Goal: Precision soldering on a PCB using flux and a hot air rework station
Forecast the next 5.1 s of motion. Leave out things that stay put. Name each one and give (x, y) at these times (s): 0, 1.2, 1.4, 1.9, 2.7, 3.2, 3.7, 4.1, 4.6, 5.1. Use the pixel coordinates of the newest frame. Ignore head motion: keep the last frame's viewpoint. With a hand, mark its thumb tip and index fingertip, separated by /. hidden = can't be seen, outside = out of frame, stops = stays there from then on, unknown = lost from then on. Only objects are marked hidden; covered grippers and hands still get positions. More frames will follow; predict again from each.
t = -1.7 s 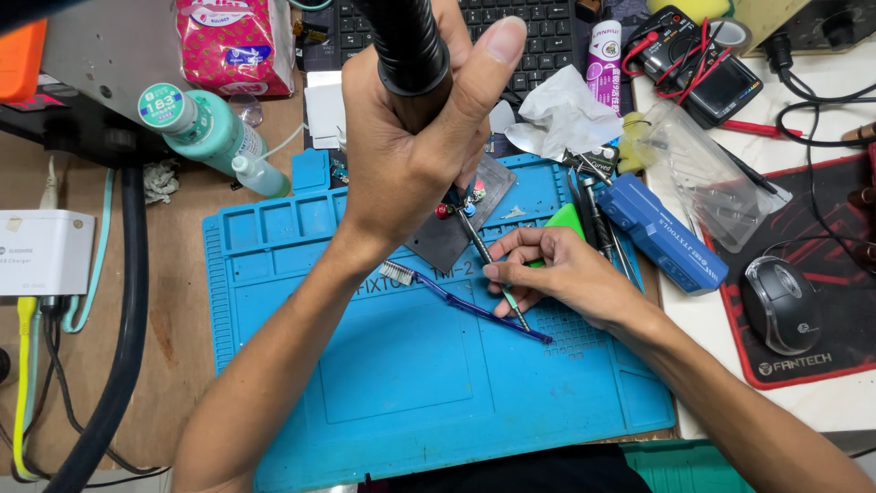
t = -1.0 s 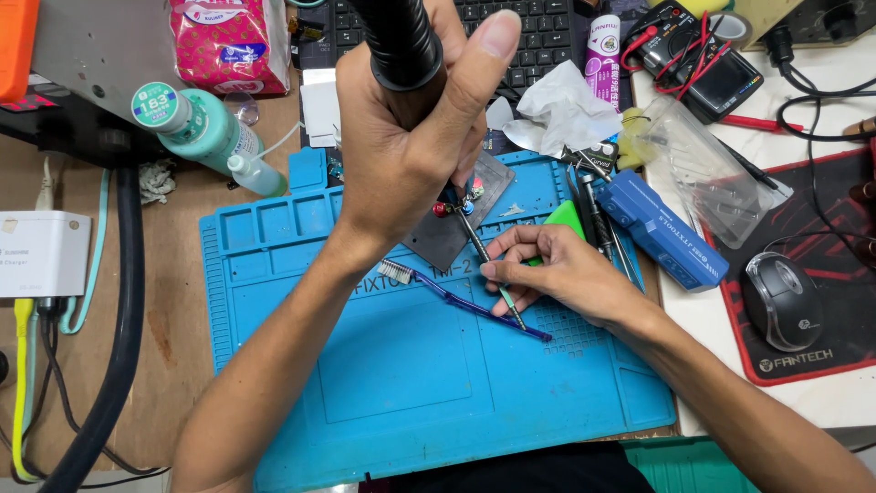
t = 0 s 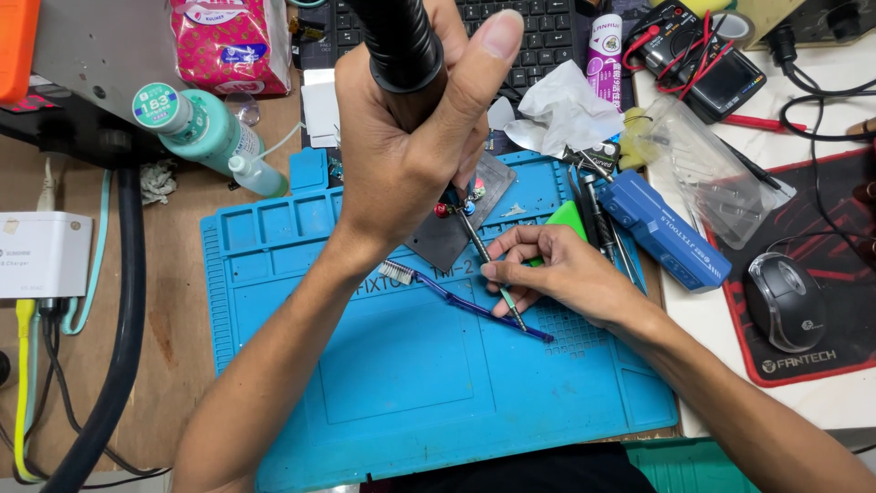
left hand: (506, 40)/(456, 82) (507, 38)/(454, 74) (502, 41)/(453, 83) (503, 35)/(451, 81) (503, 35)/(444, 98) (500, 37)/(447, 93) (502, 37)/(446, 96) (502, 37)/(448, 92) (513, 46)/(470, 84) (511, 41)/(462, 104)

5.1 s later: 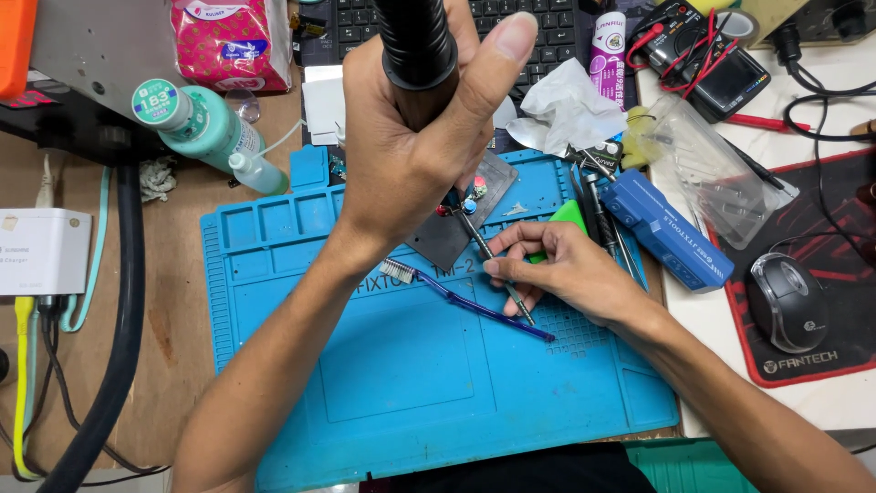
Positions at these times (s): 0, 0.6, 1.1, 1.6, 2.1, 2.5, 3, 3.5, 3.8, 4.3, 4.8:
slim metal precision knife: (497, 267) (497, 266) (496, 265) (498, 265) (536, 257) (570, 228) (535, 229) stops
green plastic pry card: (567, 218) (567, 218) (567, 218) (567, 218) (567, 218) (546, 260) (555, 249) stops
left hand: (518, 37)/(467, 101) (511, 35)/(459, 77) (509, 41)/(462, 78) (511, 39)/(454, 94) (504, 30)/(445, 101) (501, 39)/(450, 82) (504, 36)/(454, 91) (506, 34)/(453, 93) stops
right hand: (485, 267)/(484, 258) (487, 266)/(482, 256) (486, 265)/(482, 255) (489, 268)/(486, 259) (528, 245)/(517, 205) (546, 229)/(548, 208) (513, 234)/(522, 218) (511, 234)/(516, 218) stops

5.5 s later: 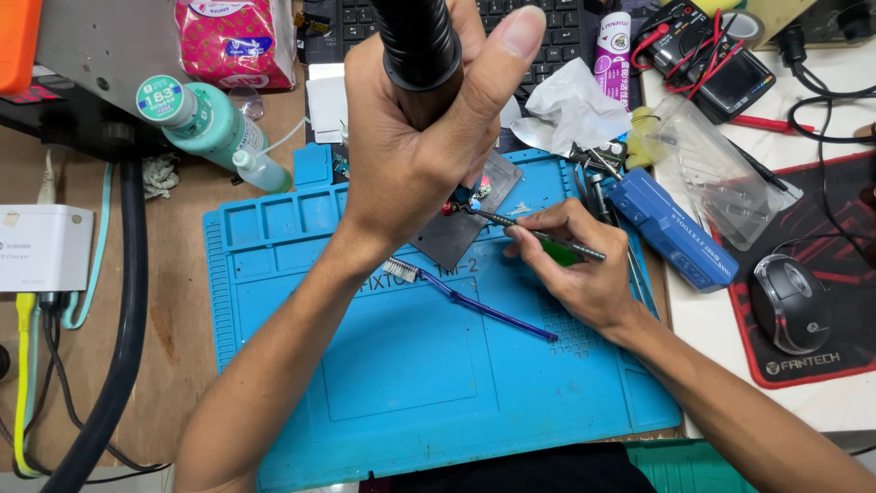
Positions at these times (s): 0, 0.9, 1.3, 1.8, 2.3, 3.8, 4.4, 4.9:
left hand: (522, 36)/(468, 102) (524, 35)/(460, 97) (523, 38)/(461, 95) (522, 34)/(458, 95) (524, 31)/(459, 93) (534, 44)/(477, 101) (530, 50)/(488, 91) (534, 43)/(485, 107)

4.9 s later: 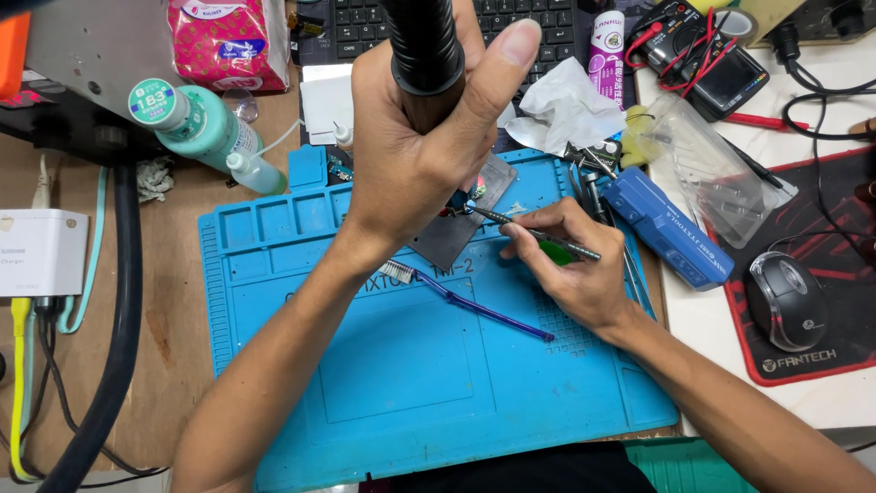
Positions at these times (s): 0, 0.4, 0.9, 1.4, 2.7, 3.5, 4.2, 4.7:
black hot air gun handpiece: (430, 93) (425, 97) (421, 91) (414, 98) (413, 101) (420, 109) (425, 110) (421, 103)
slim metal precision knife: (531, 231) (537, 233) (559, 231) (562, 230) (561, 232) (561, 234) stops
left hand: (521, 44)/(474, 108) (521, 43)/(465, 100) (515, 40)/(464, 103) (514, 42)/(457, 105) (513, 42)/(453, 110) (520, 49)/(455, 111) (526, 51)/(468, 120) (522, 48)/(457, 111)
right hand: (511, 236)/(515, 225) (514, 232)/(521, 230) (536, 220)/(550, 224) (536, 219)/(550, 222) (536, 219)/(550, 223) (536, 220)/(549, 225) (528, 227)/(545, 227) (530, 227)/(547, 228)

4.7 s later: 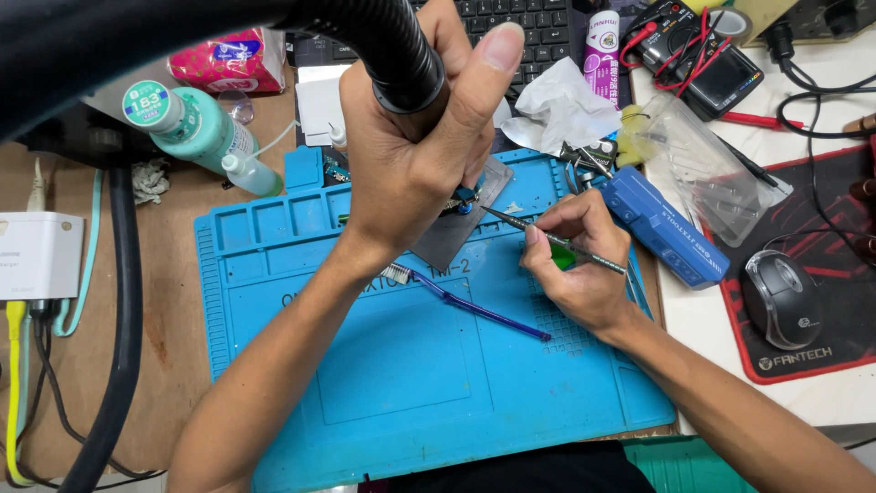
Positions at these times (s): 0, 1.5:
black hot air gun handpiece: (413, 104) (322, 160)
left hand: (513, 49)/(450, 112) (428, 82)/(371, 150)
right hand: (526, 228)/(543, 228) (545, 217)/(555, 206)

